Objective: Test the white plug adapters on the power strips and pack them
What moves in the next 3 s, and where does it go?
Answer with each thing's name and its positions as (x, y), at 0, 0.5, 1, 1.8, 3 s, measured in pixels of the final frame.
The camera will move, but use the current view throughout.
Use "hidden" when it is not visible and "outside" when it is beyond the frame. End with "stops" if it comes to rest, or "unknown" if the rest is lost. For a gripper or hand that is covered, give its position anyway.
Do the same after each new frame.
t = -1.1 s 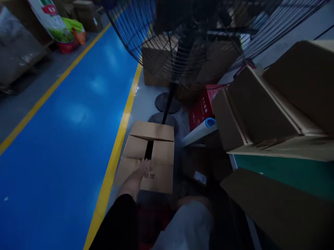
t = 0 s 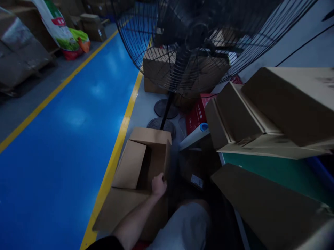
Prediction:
closed flat cardboard box with printed lid: hidden hidden outside hidden (172, 177)
large brown carton with loose flaps: (140, 177) (143, 177) (147, 178) stops

